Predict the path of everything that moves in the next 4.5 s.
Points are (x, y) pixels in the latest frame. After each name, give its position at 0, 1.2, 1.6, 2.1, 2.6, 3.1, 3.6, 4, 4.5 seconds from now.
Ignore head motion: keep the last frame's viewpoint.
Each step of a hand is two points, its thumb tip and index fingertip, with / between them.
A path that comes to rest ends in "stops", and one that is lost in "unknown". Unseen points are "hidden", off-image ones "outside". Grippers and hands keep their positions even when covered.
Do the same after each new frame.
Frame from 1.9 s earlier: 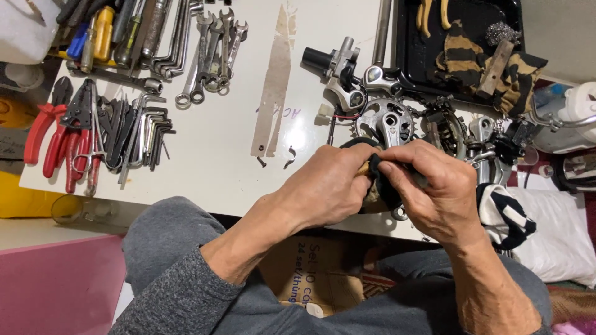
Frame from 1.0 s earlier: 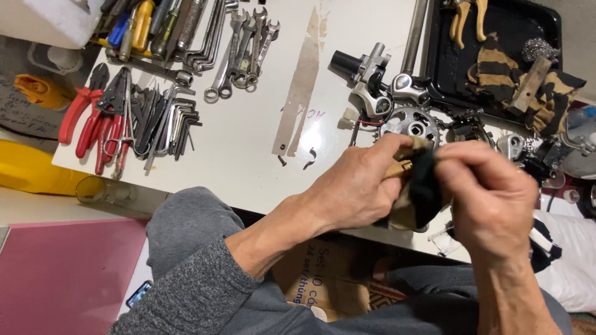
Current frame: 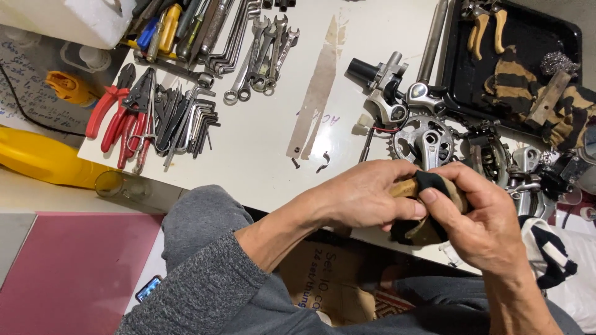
tan bicycle brake lever: (406, 188) (414, 185) (402, 174) (410, 196) (409, 194) (412, 194) (427, 187) (444, 175) (425, 178)
black and tan striped cloth: (428, 207) (426, 208) (448, 179) (435, 198) (435, 199) (437, 201) (463, 191) (483, 178) (454, 166)
left hand: (423, 210)/(424, 195) (423, 203)/(427, 197) (415, 193)/(422, 162) (425, 212)/(444, 203) (429, 211)/(441, 195) (430, 211)/(448, 189) (433, 169)/(426, 202) (437, 173)/(436, 167) (429, 183)/(437, 138)
right hand: (427, 193)/(424, 185) (441, 162)/(432, 173) (484, 171)/(474, 157) (429, 183)/(431, 179) (433, 187)/(434, 174) (433, 193)/(431, 172) (464, 177)/(475, 162) (526, 158)/(533, 143) (446, 167)/(474, 149)

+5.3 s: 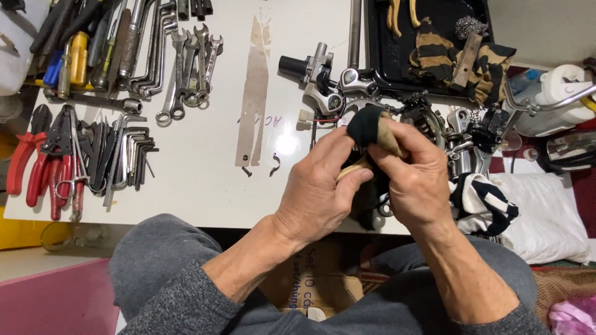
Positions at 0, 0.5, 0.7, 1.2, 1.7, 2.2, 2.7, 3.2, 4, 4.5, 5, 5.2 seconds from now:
tan bicycle brake lever: (355, 167) (364, 159) (355, 166) (368, 157) (373, 176) (372, 173) (354, 156) (384, 149) (379, 137) (378, 111) (381, 107) (390, 107)
black and tan striped cloth: (374, 147) (393, 143) (372, 153) (409, 130) (386, 137) (382, 144) (381, 152) (404, 143) (398, 134) (370, 150) (372, 148) (377, 148)
left hand: (365, 172)/(360, 142) (364, 170)/(356, 122) (364, 172)/(356, 135) (365, 170)/(356, 125) (379, 186)/(374, 146) (374, 185)/(367, 143) (356, 158)/(356, 120) (358, 171)/(350, 130) (366, 164)/(371, 162) (362, 166)/(362, 156) (362, 164)/(357, 158) (371, 169)/(361, 161)
right hand: (372, 147)/(372, 121) (408, 125)/(404, 95) (373, 146)/(371, 127) (438, 111)/(431, 77) (386, 128)/(384, 125) (378, 134)/(377, 118) (398, 140)/(389, 110) (407, 119)/(414, 116) (396, 137)/(409, 121) (371, 149)/(381, 136) (370, 150)/(381, 141) (384, 139)/(392, 136)

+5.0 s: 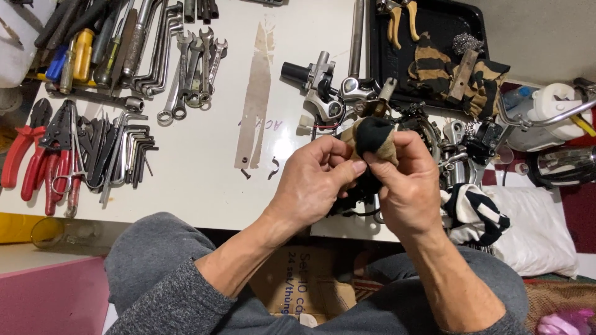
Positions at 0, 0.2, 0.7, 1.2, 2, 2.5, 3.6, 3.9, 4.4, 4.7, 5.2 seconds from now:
tan bicycle brake lever: (380, 110) (389, 110) (387, 120) (372, 131) (340, 154) (359, 130) (333, 123) (346, 131) (360, 128) (360, 123) (345, 120)
black and tan striped cloth: (371, 149) (375, 149) (374, 150) (357, 186) (362, 183) (364, 183) (380, 173) (381, 172) (385, 175) (387, 173) (374, 177)
left hand: (361, 164)/(355, 158) (369, 169)/(360, 161) (373, 179)/(363, 167) (368, 131)/(351, 106) (341, 131)/(334, 135) (352, 132)/(356, 121) (310, 102)/(310, 113) (329, 111)/(317, 95) (344, 130)/(335, 93) (342, 122)/(340, 106) (356, 139)/(324, 85)
right hand: (368, 151)/(379, 142) (382, 140)/(390, 138) (375, 144)/(384, 136) (373, 164)/(380, 151) (378, 180)/(374, 165) (373, 175)/(366, 154) (429, 137)/(417, 116) (431, 133)/(415, 112) (429, 144)/(414, 123) (437, 146)/(418, 122) (389, 163)/(402, 160)

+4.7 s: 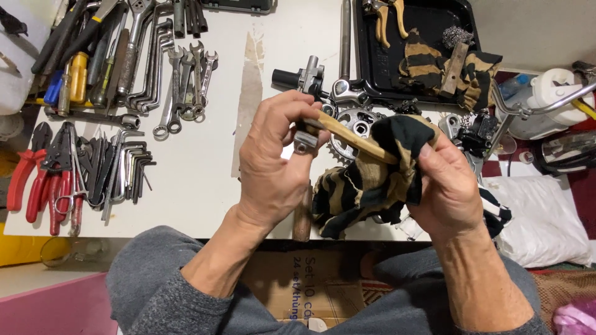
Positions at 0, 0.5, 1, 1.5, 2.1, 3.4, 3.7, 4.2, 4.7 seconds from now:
tan bicycle brake lever: (339, 130) (328, 127) (325, 136) (325, 141) (326, 143) (320, 142) (320, 148) (323, 150) (325, 144)
black and tan striped cloth: (374, 177) (362, 181) (352, 186) (345, 185) (347, 187) (347, 195) (350, 189) (348, 197) (358, 185)
left hand: (322, 130)/(317, 115) (339, 146)/(305, 94) (311, 120)/(330, 117) (320, 125)/(326, 132) (321, 125)/(326, 135) (312, 121)/(315, 133) (332, 134)/(333, 146) (317, 122)/(320, 135) (316, 118)/(325, 123)
right hand: (420, 147)/(401, 123) (376, 167)/(388, 163) (366, 185)/(367, 170) (342, 167)/(346, 157) (346, 179)/(338, 154) (351, 181)/(342, 171) (348, 161)/(353, 168) (348, 187)/(359, 188) (366, 151)/(366, 136)

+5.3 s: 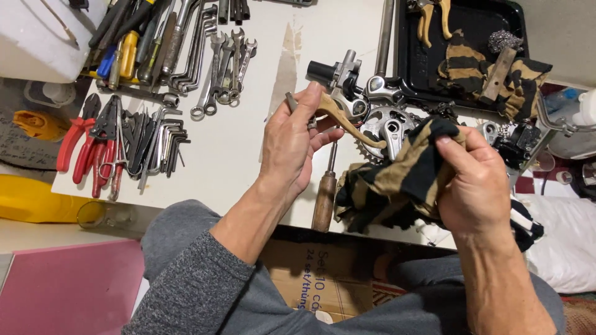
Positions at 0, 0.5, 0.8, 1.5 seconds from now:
black and tan striped cloth: (400, 175) (398, 176) (399, 178) (378, 189)
right hand: (441, 138)/(440, 135) (440, 136)/(436, 130) (433, 136)/(431, 128) (396, 167)/(399, 129)

